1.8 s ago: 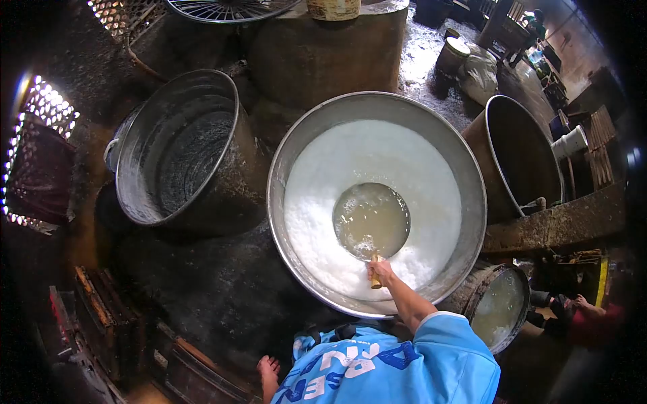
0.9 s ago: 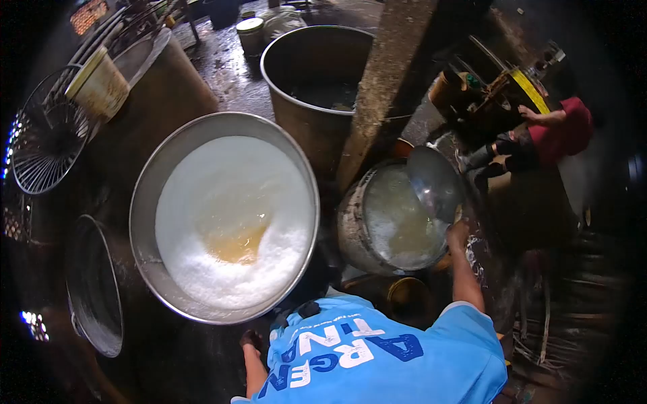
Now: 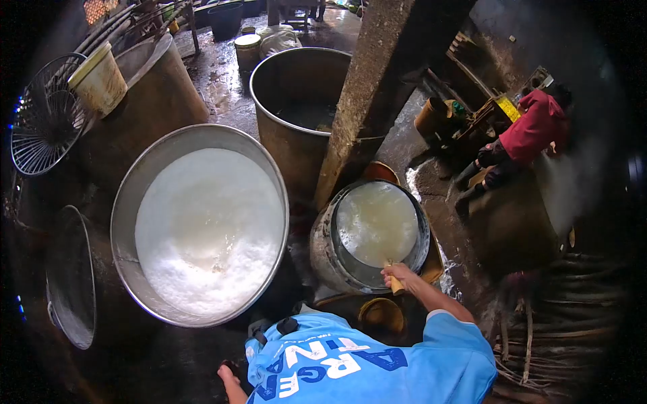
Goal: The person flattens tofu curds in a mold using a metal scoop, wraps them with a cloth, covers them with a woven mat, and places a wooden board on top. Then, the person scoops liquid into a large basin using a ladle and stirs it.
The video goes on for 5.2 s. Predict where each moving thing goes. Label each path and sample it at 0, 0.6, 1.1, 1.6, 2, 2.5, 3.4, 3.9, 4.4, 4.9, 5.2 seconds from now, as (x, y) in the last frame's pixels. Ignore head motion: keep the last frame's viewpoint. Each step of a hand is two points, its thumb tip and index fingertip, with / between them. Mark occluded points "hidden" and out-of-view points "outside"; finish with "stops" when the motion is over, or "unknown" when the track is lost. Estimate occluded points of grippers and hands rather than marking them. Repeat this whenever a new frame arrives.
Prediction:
round metal ladle with wooden handle: (377, 224) (263, 229) (185, 245) (210, 232) (296, 166) (389, 225) (377, 222) (274, 227) (184, 241) (206, 232) (239, 179)
left hand: (224, 362)/(227, 360) (196, 357)/(197, 356) (193, 385)/(196, 385) (196, 377)/(196, 375) (189, 342)/(191, 340) (220, 342)/(222, 341) (228, 361)/(231, 360) (203, 355)/(203, 353) (197, 385)/(199, 384) (201, 381)/(202, 380) (183, 351)/(184, 348)
right hand: (382, 271)/(385, 271) (293, 280)/(294, 279) (205, 285)/(207, 284) (236, 260)/(239, 260) (327, 214)/(338, 209) (395, 259)/(399, 257) (389, 267)/(390, 269) (306, 278)/(307, 276) (205, 281)/(206, 281) (229, 264)/(230, 265) (270, 214)/(281, 209)

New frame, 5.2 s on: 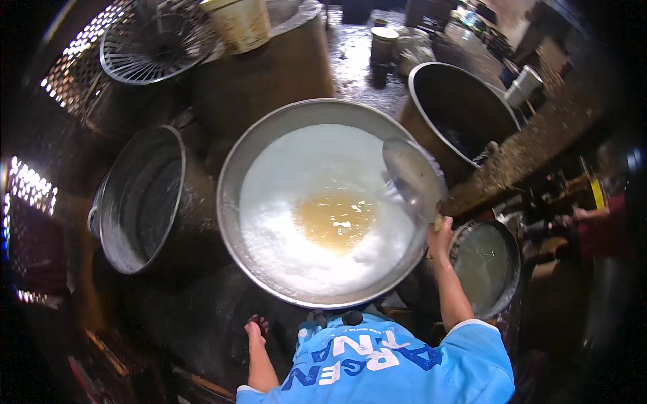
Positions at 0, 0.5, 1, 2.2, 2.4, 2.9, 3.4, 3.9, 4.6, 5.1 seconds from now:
round metal ladle with wooden handle: (413, 180) (505, 260) (473, 262) (411, 234) (352, 222) (317, 218) (381, 185) (512, 258) hidden hidden
left hand: (257, 318)/(258, 316) (304, 316)/(306, 315) (303, 337)/(302, 337) (271, 334)/(272, 331) (259, 339)/(260, 336) (259, 365)/(260, 364) (221, 245)/(211, 233) unknown
right hand: (433, 224)/(442, 224) (499, 295)/(502, 295) (453, 283)/(452, 284) (419, 288)/(423, 287) (361, 274)/(364, 274) (324, 261)/(324, 261) (405, 223)/(410, 221) (508, 293)/(512, 292) (442, 292)/(444, 286) (489, 294)/(486, 298)

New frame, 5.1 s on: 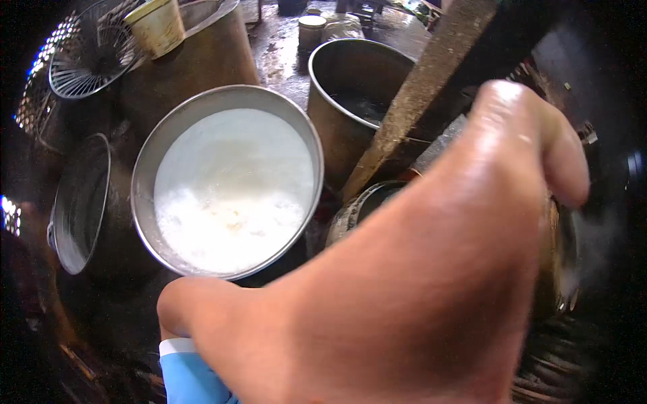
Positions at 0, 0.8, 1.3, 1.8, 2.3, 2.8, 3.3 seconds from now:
round metal ladle with wooden handle: hidden (258, 186) (200, 192) (232, 193) (200, 151) (126, 256) (141, 262)
left hand: outside/(508, 291) (95, 338)/(72, 245) (57, 250)/(54, 198) (52, 251)/(46, 206) (167, 326)/(169, 326) (192, 376)/(192, 374) (176, 377)/(176, 377)
right hand: (403, 262)/(401, 266) (272, 241)/(273, 243) (212, 232)/(214, 232) (250, 221)/(253, 222) (237, 178)/(242, 162) (137, 239)/(127, 236) (138, 259)/(142, 248)

